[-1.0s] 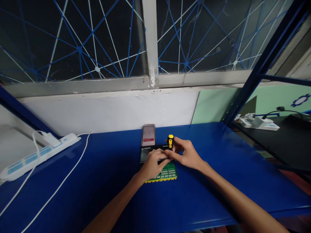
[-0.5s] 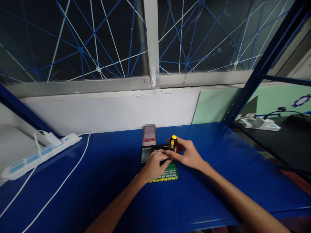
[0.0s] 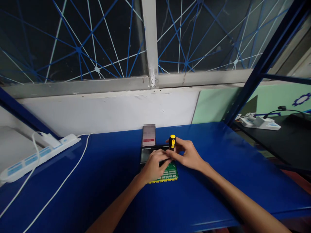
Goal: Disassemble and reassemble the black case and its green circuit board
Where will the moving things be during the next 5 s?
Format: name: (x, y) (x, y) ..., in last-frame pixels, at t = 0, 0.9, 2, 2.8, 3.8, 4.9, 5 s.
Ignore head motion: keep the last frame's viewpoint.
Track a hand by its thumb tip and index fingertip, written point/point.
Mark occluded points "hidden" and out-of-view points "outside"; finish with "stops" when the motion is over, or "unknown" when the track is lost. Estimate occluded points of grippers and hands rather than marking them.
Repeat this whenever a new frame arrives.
yellow and black screwdriver: (172, 144) (172, 144) (172, 145) (172, 145) (175, 142) (167, 149) (166, 149)
left hand: (171, 160)/(176, 161) (170, 160)/(174, 161) (172, 160)/(173, 160) (170, 160)/(173, 161) (171, 163)/(173, 163) (163, 171)/(166, 169) (164, 172)/(167, 171)
right hand: (168, 151)/(167, 144) (167, 152)/(167, 147) (166, 154)/(166, 148) (166, 153)/(166, 147) (170, 147)/(170, 144) (161, 159)/(164, 158) (160, 161)/(163, 160)

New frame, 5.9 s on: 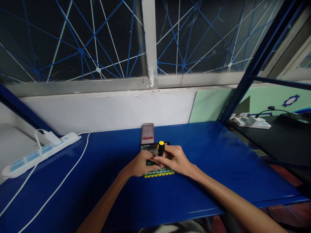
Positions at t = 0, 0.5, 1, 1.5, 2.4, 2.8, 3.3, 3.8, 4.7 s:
left hand: (162, 168)/(162, 167) (162, 168)/(161, 170) (162, 168)/(160, 171) (162, 170)/(159, 170) (161, 169)/(160, 170) (162, 169)/(159, 170) (163, 170)/(157, 172) stops

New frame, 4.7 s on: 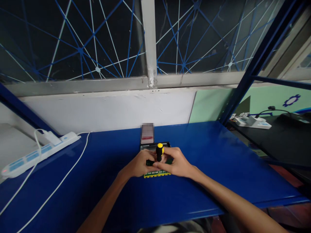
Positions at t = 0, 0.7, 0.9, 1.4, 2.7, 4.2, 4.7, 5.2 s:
yellow and black screwdriver: (159, 153) (160, 152) (161, 151) (162, 149) (187, 123) (146, 145) stops
left hand: (163, 170)/(156, 172) (163, 168)/(158, 171) (163, 170)/(160, 169) (162, 166)/(161, 168) (170, 150)/(171, 149) (148, 159)/(148, 160) stops
right hand: (155, 166)/(160, 163) (156, 163)/(160, 162) (156, 161)/(161, 161) (157, 158)/(161, 159) (182, 127)/(183, 129) (142, 153)/(147, 154) (143, 154)/(146, 156) (142, 155)/(144, 153)

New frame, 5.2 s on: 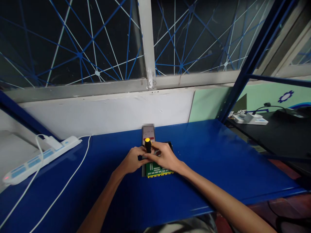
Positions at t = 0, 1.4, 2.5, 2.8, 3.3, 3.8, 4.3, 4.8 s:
yellow and black screwdriver: (148, 146) (149, 146) (149, 144) (149, 145) (150, 144) (151, 144) (158, 138) (184, 122)
left hand: (152, 159)/(150, 161) (151, 159)/(151, 159) (151, 159)/(152, 159) (151, 160)/(152, 158) (151, 159)/(153, 159) (152, 159)/(152, 159) (152, 158)/(152, 159) (155, 150)/(156, 152)
right hand: (145, 155)/(147, 153) (146, 157)/(149, 155) (145, 154)/(149, 154) (146, 154)/(147, 152) (148, 153)/(149, 153) (148, 152)/(150, 153) (152, 144)/(155, 147) (180, 124)/(183, 130)

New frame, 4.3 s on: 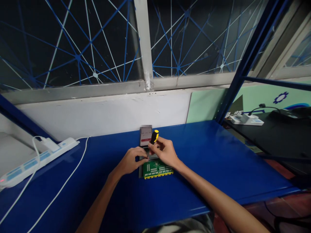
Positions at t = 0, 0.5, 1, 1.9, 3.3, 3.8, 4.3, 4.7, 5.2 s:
yellow and black screwdriver: (154, 139) (181, 123) (180, 137) (176, 137) (173, 136) stops
green circuit board with yellow ports: (157, 169) (157, 169) (157, 169) (158, 168) (154, 155) (156, 148) (156, 147) (157, 147) (155, 145)
left hand: (149, 160)/(149, 161) (152, 152)/(153, 153) (177, 152)/(177, 154) (156, 176)/(154, 162) (152, 162)/(149, 150) (148, 156)/(145, 140) (147, 154)/(144, 141) (147, 154)/(145, 143) (145, 149)/(145, 157)
right hand: (149, 145)/(151, 148) (176, 126)/(179, 131) (178, 140)/(181, 142) (176, 139)/(181, 139) (162, 164)/(162, 146) (165, 155)/(165, 140) (167, 153)/(166, 138) (167, 151)/(166, 140) (169, 141)/(167, 144)

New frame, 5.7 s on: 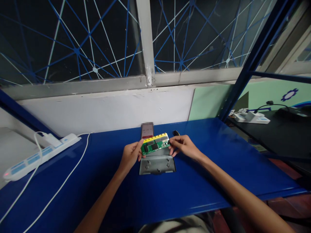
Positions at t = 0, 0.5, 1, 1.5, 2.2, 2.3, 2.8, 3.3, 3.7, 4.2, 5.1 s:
green circuit board with yellow ports: (155, 144) (154, 146) (156, 144) (158, 148) (157, 143) (157, 143) (155, 140) (156, 144) (159, 158) (158, 167) (159, 165)
left hand: (144, 141)/(143, 153) (145, 142)/(144, 150) (145, 142)/(143, 153) (151, 149)/(145, 160) (145, 142)/(144, 151) (145, 142)/(145, 149) (141, 139)/(142, 145) (143, 147)/(146, 143) (148, 167)/(152, 149) (148, 178)/(154, 161) (149, 178)/(154, 159)
right hand: (169, 140)/(170, 146) (168, 146)/(169, 150) (169, 143)/(170, 149) (172, 136)/(173, 148) (173, 136)/(174, 143) (172, 140)/(172, 142) (173, 138)/(169, 137) (168, 145)/(170, 142) (172, 166)/(168, 150) (173, 179)/(169, 159) (176, 140)/(179, 136)

